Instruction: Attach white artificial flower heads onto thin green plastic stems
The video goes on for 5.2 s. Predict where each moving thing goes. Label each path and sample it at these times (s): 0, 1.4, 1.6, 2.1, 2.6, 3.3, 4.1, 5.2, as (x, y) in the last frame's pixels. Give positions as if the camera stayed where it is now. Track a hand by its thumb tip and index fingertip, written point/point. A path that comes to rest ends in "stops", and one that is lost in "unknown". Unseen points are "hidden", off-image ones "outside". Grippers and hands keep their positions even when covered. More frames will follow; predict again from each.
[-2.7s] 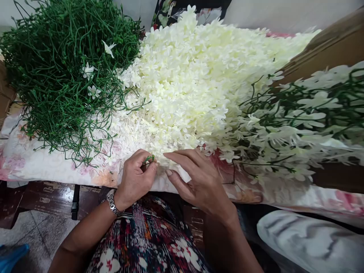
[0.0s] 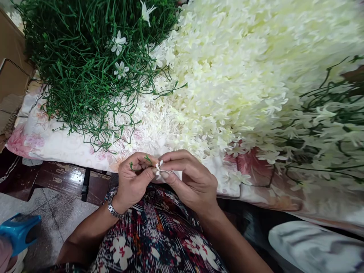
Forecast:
thin green plastic stem: (140, 162) (152, 179) (151, 175) (151, 173) (152, 172) (149, 174) (152, 178) (146, 172)
white flower head: (159, 170) (166, 171) (165, 168) (164, 166) (162, 165) (167, 170) (167, 172) (170, 173)
left hand: (159, 167)/(155, 164) (156, 175)/(168, 174) (159, 172)/(165, 177) (158, 168)/(161, 176) (157, 167)/(159, 177) (159, 171)/(165, 177) (157, 175)/(165, 180) (156, 169)/(167, 171)
right hand: (165, 175)/(163, 169) (172, 174)/(170, 174) (171, 170)/(170, 171) (169, 170)/(167, 168) (165, 169)/(162, 167) (176, 177)/(169, 171) (174, 175)/(168, 174) (175, 181)/(169, 176)

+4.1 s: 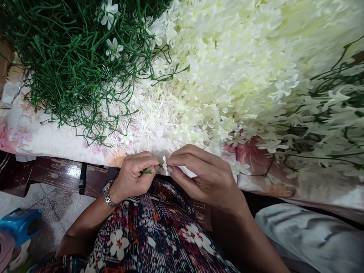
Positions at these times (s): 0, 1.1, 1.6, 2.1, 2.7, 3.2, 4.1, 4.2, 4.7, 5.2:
thin green plastic stem: (148, 171) (142, 166) (148, 170) (173, 168) (129, 161) (109, 156) (110, 165) (112, 167) (116, 170) (117, 174)
white flower head: (165, 165) (168, 166) (159, 186) (177, 184) (135, 181) (112, 169) (103, 169) (105, 171) (121, 187) (131, 197)
white flower head: hidden hidden hidden hidden (150, 154) (134, 151) (133, 157) (135, 159) (144, 164) (145, 168)
small white stamen: hidden hidden hidden hidden hidden hidden (150, 161) (145, 167) (149, 166) hidden
left hand: (155, 168)/(163, 173) (154, 163)/(165, 164) (161, 161)/(167, 161) (175, 156)/(178, 157) (149, 154)/(153, 151) (130, 150)/(130, 148) (132, 156)/(131, 155) (135, 158)/(134, 157) (140, 166)/(143, 161) (143, 166)/(146, 163)
right hand: (172, 168)/(166, 167) (173, 174)/(167, 169) (199, 159)/(198, 156) (187, 156)/(186, 155) (185, 157)/(182, 154) (155, 144)/(155, 150) (160, 163)/(157, 166) (157, 168)/(154, 173) (155, 165)/(154, 172) (153, 167)/(152, 168)

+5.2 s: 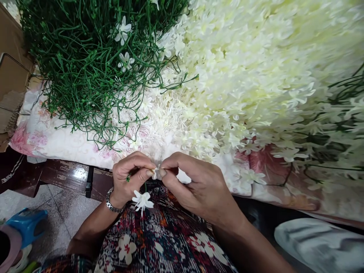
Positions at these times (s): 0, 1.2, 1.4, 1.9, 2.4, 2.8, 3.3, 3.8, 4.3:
thin green plastic stem: (129, 178) (126, 174) (130, 172) (155, 176) (162, 173) (167, 164) (168, 167) (167, 163) (173, 160)
white flower head: (142, 201) (141, 200) (142, 199) (163, 194) (169, 201) (173, 186) (172, 189) (172, 183) (178, 185)
white flower head: (156, 173) (156, 168) (159, 167) (178, 178) (173, 165) (184, 162) (176, 167) (173, 161) (180, 160)
small white stamen: hidden (162, 170) (166, 168) (186, 177) (180, 166) (191, 162) hidden hidden hidden
left hand: (154, 171)/(157, 168) (154, 167)/(154, 166) (157, 168)/(156, 166) (166, 169)/(169, 168) (169, 169)/(170, 167) (169, 164)/(172, 166) (169, 169)/(175, 168) (168, 165)/(172, 167) (174, 163)/(177, 165)
right hand: (165, 173)/(163, 173) (154, 188)/(159, 156) (161, 174)/(157, 161) (186, 177)/(183, 180) (178, 170)/(175, 170) (190, 166)/(190, 165) (182, 172)/(179, 167) (177, 165)/(176, 164) (182, 166)/(183, 163)

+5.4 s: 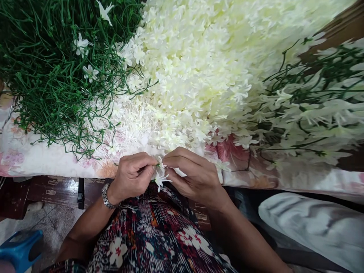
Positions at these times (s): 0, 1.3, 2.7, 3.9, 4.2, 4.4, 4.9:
thin green plastic stem: (155, 166) (152, 169) (153, 171) (167, 196) (258, 166) (239, 165) (236, 169)
white flower head: (159, 180) (151, 183) (154, 186) (223, 228) hidden hidden hidden
white flower head: (160, 163) (159, 172) (162, 170) (221, 185) (317, 169) (292, 164) hidden
left hand: (153, 166)/(161, 169) (154, 170)/(156, 172) (158, 170)/(159, 172) (185, 176)/(190, 159) (174, 171)/(183, 159) (168, 167)/(176, 158) (137, 161)/(144, 153)
right hand: (167, 168)/(162, 168) (168, 176)/(160, 174) (176, 178)/(173, 170) (221, 184)/(224, 184) (337, 169)/(324, 163) (317, 174)/(301, 154) (209, 179)/(203, 171)

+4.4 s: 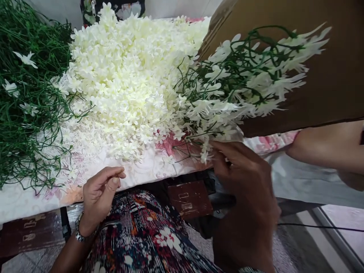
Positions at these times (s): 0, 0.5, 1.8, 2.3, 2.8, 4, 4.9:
white flower head: hidden hidden hidden hidden (103, 182) (94, 188) (103, 187)
left hand: (117, 180)/(122, 170) (90, 182)/(93, 173) (99, 190)/(102, 192) (70, 187)/(74, 183) (101, 188)/(100, 180) (88, 189)/(90, 188) (98, 189)/(102, 191)
right hand: (220, 154)/(206, 142) (155, 180)/(145, 175) (106, 188)/(96, 189) (111, 178)/(110, 179) (121, 176)/(118, 177) (122, 172)/(117, 168) (109, 186)/(106, 188)

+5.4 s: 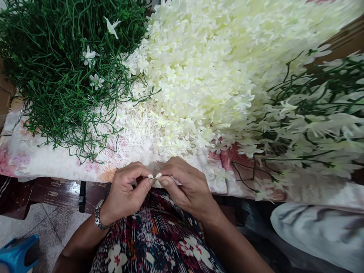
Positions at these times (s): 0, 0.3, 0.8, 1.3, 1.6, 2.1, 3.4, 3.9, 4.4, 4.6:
white flower head: (154, 177) (137, 165) (146, 164) (151, 167) (152, 168) (156, 173) (153, 170) (153, 170) (153, 170) (151, 173)
thin green plastic stem: hidden hidden hidden hidden hidden hidden hidden (111, 151) (113, 160) (111, 158)
small white stamen: hidden (165, 161) (154, 171) hidden hidden hidden hidden hidden hidden hidden
left hand: (153, 178)/(154, 184) (136, 166)/(134, 172) (140, 166)/(143, 168) (144, 174)/(149, 169) (144, 176)/(150, 172) (146, 185)/(150, 171) (90, 122)/(93, 121) (103, 158)/(108, 152) (111, 174)/(115, 170) (110, 175)/(113, 171)
right hand: (162, 177)/(160, 178) (172, 165)/(171, 160) (164, 175)/(161, 175) (158, 171)/(157, 173) (157, 173)/(156, 175) (162, 176)/(159, 176) (158, 172)/(154, 173) (158, 173)/(155, 173) (157, 174)/(154, 173) (155, 176)/(151, 176)

